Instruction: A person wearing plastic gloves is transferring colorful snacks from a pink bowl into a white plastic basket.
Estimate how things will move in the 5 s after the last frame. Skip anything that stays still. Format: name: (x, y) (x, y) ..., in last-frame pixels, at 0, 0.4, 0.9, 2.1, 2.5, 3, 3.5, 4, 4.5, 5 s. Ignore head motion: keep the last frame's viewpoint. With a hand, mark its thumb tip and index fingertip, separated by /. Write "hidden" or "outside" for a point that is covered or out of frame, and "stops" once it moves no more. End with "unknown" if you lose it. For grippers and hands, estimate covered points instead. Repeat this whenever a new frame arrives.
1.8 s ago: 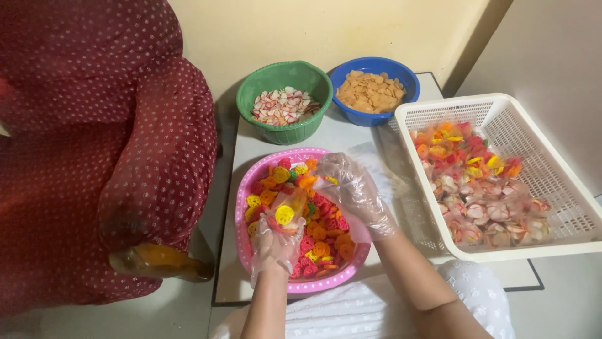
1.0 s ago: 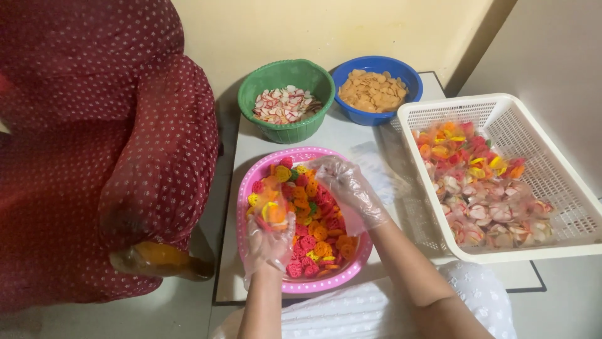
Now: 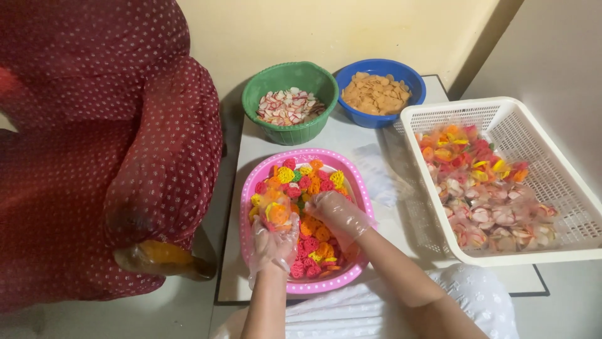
clear plastic bag of colorful snacks: (276, 211) (291, 213) (297, 221) (277, 213) (282, 214) (283, 214) (293, 217) (292, 221) (271, 210) (269, 212)
green lattice snack: hidden hidden hidden hidden hidden hidden (303, 196) (296, 210) (271, 201) (270, 204)
left hand: (255, 213)/(267, 206) (268, 209)/(283, 201) (277, 217)/(290, 211) (251, 211)/(269, 204) (257, 216)/(271, 207) (260, 205)/(268, 207) (269, 213)/(277, 207) (268, 215)/(277, 212) (245, 213)/(257, 201) (248, 213)/(248, 200)
right hand: (305, 206)/(307, 206) (317, 197)/(312, 179) (313, 204)/(312, 211) (311, 218)/(314, 214) (301, 226)/(307, 221) (302, 221)/(308, 215) (306, 209)/(312, 204) (310, 215)/(304, 202) (325, 188)/(326, 182) (305, 229)/(307, 217)

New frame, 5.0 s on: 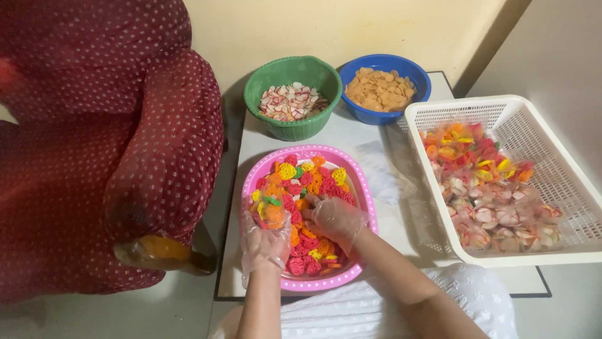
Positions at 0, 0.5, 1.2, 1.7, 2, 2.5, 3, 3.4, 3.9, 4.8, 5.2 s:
clear plastic bag of colorful snacks: (271, 209) (280, 212) (279, 211) (279, 214) (285, 214) (292, 218) (299, 217) (308, 222) (318, 216) (372, 249) (408, 245)
green lattice snack: (273, 201) (282, 204) (280, 203) (280, 205) (286, 205) hidden hidden hidden hidden hidden hidden
green lattice snack: (311, 211) (311, 211) (311, 211) (311, 200) (311, 194) (312, 198) (305, 207) (308, 215) (317, 209) (373, 231) (401, 242)
left hand: (250, 209)/(250, 196) (254, 212)/(270, 198) (254, 218)/(264, 204) (253, 217)/(267, 202) (260, 214)/(266, 203) (267, 220)/(269, 212) (274, 219)/(276, 207) (291, 211)/(300, 203) (291, 212)/(301, 204) (359, 227)/(360, 216) (384, 226)/(392, 209)
right hand: (307, 226)/(309, 215) (304, 205)/(309, 202) (310, 202)/(309, 198) (315, 214)/(318, 215) (308, 206)/(310, 197) (310, 200)/(315, 194) (320, 214)/(318, 212) (317, 213)/(314, 209) (335, 229)/(334, 213) (369, 241)/(372, 244) (413, 238)/(410, 235)

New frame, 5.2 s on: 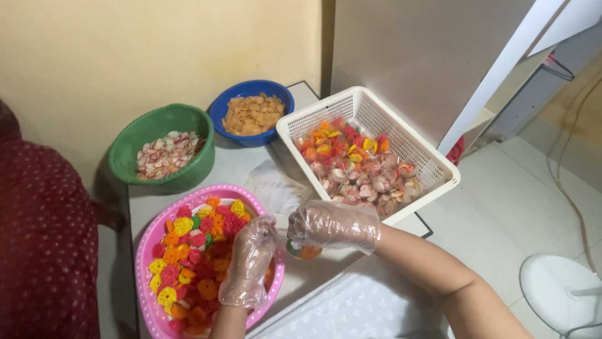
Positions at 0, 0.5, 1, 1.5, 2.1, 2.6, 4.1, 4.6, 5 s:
clear plastic bag of colorful snacks: (301, 247) (358, 166) (382, 142) (375, 147) (373, 155) (381, 149) stops
small clear plastic bag: hidden hidden hidden hidden hidden hidden hidden (284, 196) (250, 205)
green lattice snack: (293, 248) (357, 165) (381, 138) (373, 143) (374, 153) (382, 150) stops
left hand: (278, 238)/(280, 220) (339, 160)/(345, 155) (362, 129)/(365, 130) (358, 139)/(359, 140) (362, 157)/(361, 156) (325, 151)/(320, 149) (222, 224)/(222, 218) (221, 227)/(222, 219) (222, 227)/(227, 220)
right hand: (300, 240)/(298, 238) (372, 157)/(377, 162) (395, 126)/(400, 130) (382, 131)/(382, 135) (390, 145)/(386, 149) (386, 151)/(387, 147) (287, 204)/(285, 206) (287, 203)/(287, 192) (261, 204)/(253, 199)

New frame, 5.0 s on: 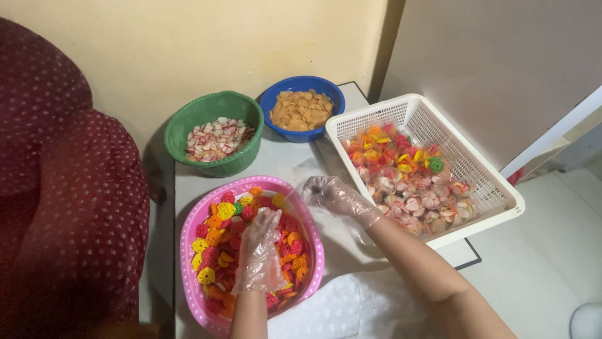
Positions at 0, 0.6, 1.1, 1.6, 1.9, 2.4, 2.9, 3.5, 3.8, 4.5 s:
small clear plastic bag: (299, 200) (283, 220) (292, 240) (290, 248) (292, 246) (295, 250) (288, 238) (289, 244) (287, 241) (286, 240)
left hand: (275, 218)/(276, 211) (282, 227)/(279, 222) (288, 231)/(281, 223) (287, 231)/(284, 228) (282, 228)/(283, 222) (293, 227)/(291, 234) (281, 224)/(276, 223) (286, 227)/(282, 224) (278, 219)/(278, 220) (282, 226)/(273, 217)
right hand: (310, 201)/(303, 195) (296, 207)/(283, 195) (286, 225)/(286, 222) (280, 225)/(273, 223) (280, 223)/(276, 221) (281, 229)/(282, 225) (287, 230)/(283, 211) (285, 223)/(282, 219) (291, 219)/(283, 220) (292, 207)/(303, 215)

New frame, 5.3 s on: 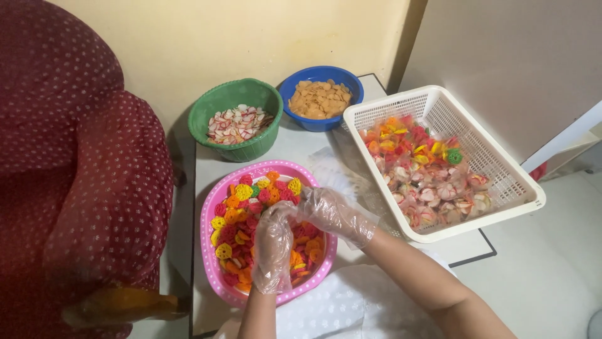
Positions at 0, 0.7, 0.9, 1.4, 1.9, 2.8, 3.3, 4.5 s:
small clear plastic bag: (298, 223) (302, 229) (303, 233) (296, 230) (277, 223) (286, 228) (281, 226) (261, 222)
left hand: (290, 215)/(301, 217) (293, 219)/(304, 216) (290, 220)/(301, 208) (281, 210)/(291, 213) (265, 195)/(261, 205) (277, 215)/(282, 203) (271, 210)/(277, 204) (253, 202)/(261, 204)
right hand: (291, 210)/(306, 213) (294, 228)/(305, 222) (294, 223)/(308, 226) (295, 212)/(295, 216) (300, 221)/(303, 216) (282, 218)/(284, 210) (280, 212)/(292, 216) (283, 218)/(284, 213)

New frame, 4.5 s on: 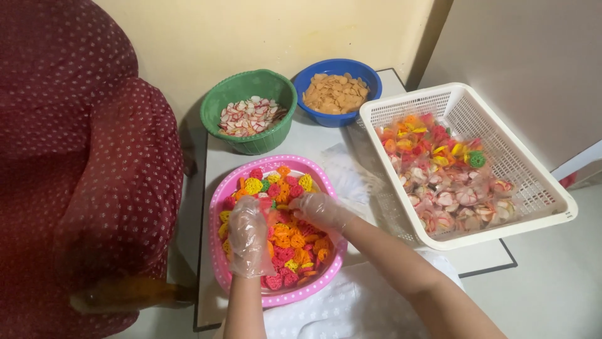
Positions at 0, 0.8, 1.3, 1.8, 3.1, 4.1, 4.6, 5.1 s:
small clear plastic bag: (272, 220) (278, 223) (286, 226) (282, 222) (265, 223) (276, 224) (277, 225) (270, 214)
yellow lattice snack: hidden hidden hidden hidden (294, 197) (267, 214) (279, 226) (263, 213)
left hand: (264, 200)/(272, 202) (270, 214)/(274, 205) (281, 221)/(288, 207) (273, 212)/(274, 199) (257, 218)/(259, 203) (266, 220)/(265, 202) (262, 216)/(263, 200) (254, 201)/(263, 203)
right hand: (294, 216)/(295, 212) (308, 209)/(314, 207) (278, 211)/(279, 207) (289, 194)/(290, 188) (288, 199)/(301, 196) (274, 223)/(267, 207) (279, 214)/(275, 210) (278, 203)/(266, 200)

